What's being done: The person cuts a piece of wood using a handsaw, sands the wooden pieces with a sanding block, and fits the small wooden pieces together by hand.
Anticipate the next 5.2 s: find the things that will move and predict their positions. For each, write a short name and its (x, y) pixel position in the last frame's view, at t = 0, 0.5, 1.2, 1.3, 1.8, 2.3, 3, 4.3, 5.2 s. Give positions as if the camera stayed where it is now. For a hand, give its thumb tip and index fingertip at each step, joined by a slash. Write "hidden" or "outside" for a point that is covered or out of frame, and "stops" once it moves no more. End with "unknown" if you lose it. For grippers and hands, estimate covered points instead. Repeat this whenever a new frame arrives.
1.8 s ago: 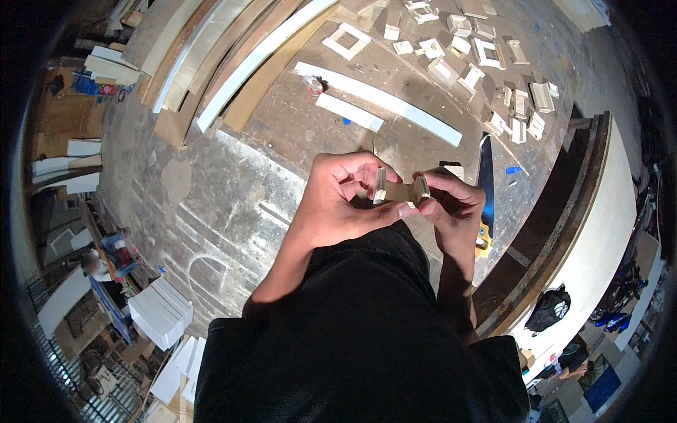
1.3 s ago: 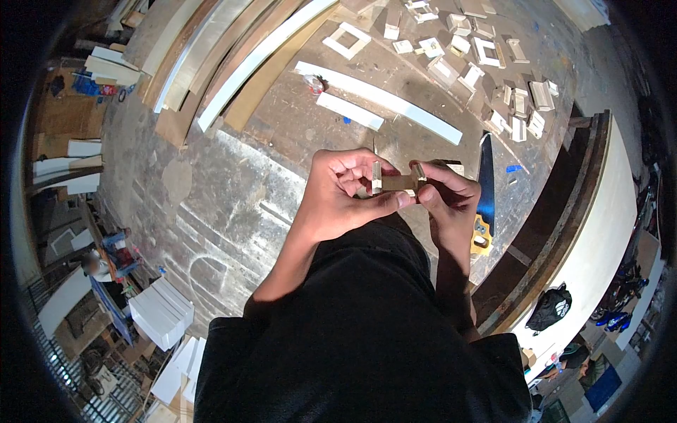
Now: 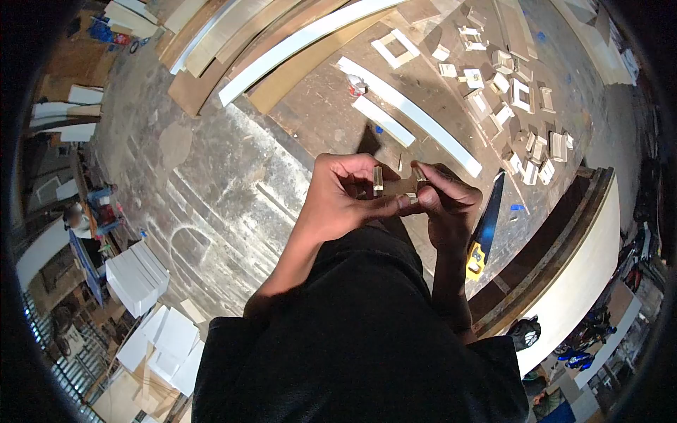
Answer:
small wooden assembly with stepped end caps: (398, 185) (399, 173) (411, 168) (412, 168) (416, 167) (417, 163) (414, 156) (417, 172) (421, 167)
left hand: (398, 204)/(395, 185) (402, 194)/(401, 176) (412, 180)/(415, 164) (413, 179)/(417, 164) (421, 181)/(420, 164) (424, 176)/(423, 160) (416, 167)/(418, 157) (422, 187)/(421, 167) (426, 183)/(423, 166)
right hand: (419, 194)/(416, 165) (420, 177)/(419, 153) (426, 180)/(435, 168) (426, 180)/(433, 167) (435, 174)/(441, 164) (441, 170)/(443, 160) (421, 179)/(438, 152) (437, 181)/(441, 162) (445, 173)/(447, 158)

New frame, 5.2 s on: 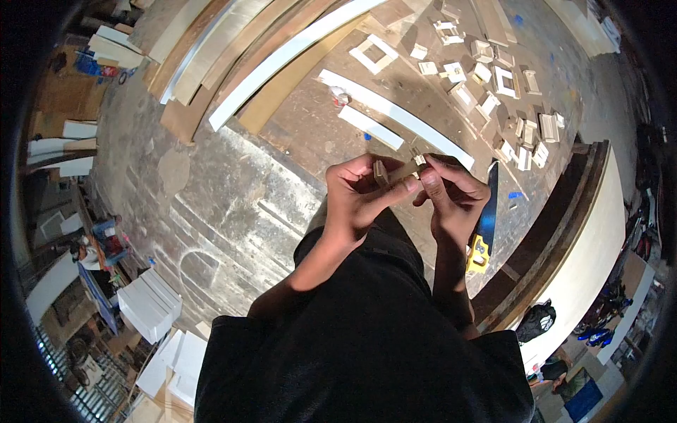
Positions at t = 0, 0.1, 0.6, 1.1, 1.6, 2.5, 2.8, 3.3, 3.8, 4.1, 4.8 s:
small wooden assembly with stepped end caps: (400, 171) (401, 170) (404, 164) (407, 162) (404, 162) (418, 154) (421, 153) (425, 154) (425, 158) (427, 156) (428, 153)
left hand: (406, 186)/(403, 170) (410, 181)/(404, 169) (408, 177)/(406, 165) (390, 159)/(406, 154) (406, 177)/(405, 158) (408, 174)/(396, 137) (400, 171)/(396, 133) (405, 174)/(399, 139) (402, 175)/(395, 142) (405, 176)/(400, 143) (407, 173)/(402, 141)
right hand: (423, 174)/(424, 159) (424, 173)/(425, 157) (424, 167)/(424, 152) (399, 182)/(418, 140) (410, 178)/(423, 145) (419, 167)/(436, 140) (425, 164)/(443, 137) (423, 168)/(445, 143) (422, 173)/(445, 147) (422, 171)/(449, 143) (427, 167)/(448, 142)

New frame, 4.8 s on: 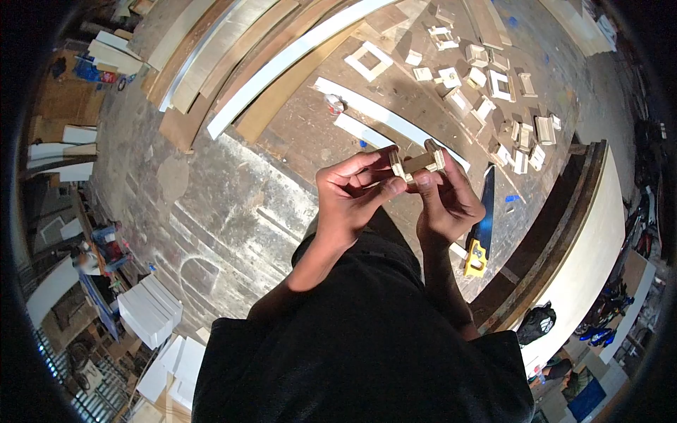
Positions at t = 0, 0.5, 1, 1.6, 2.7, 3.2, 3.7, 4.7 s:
small wooden assembly with stepped end caps: (418, 162) (418, 161) (417, 166) (414, 168) (402, 172) (401, 205) (407, 203) (414, 199)
left hand: (397, 182)/(391, 151) (399, 182)/(393, 152) (397, 184)/(391, 153) (394, 187)/(387, 154) (378, 181)/(368, 151) (380, 197)/(393, 167) (389, 194)/(393, 172) (396, 198)/(412, 181)
right hand: (416, 176)/(437, 150) (416, 173)/(437, 146) (440, 167)/(440, 152) (438, 174)/(438, 156) (407, 204)/(428, 182) (380, 252)/(403, 152) (384, 245)/(396, 165) (382, 237)/(399, 167)

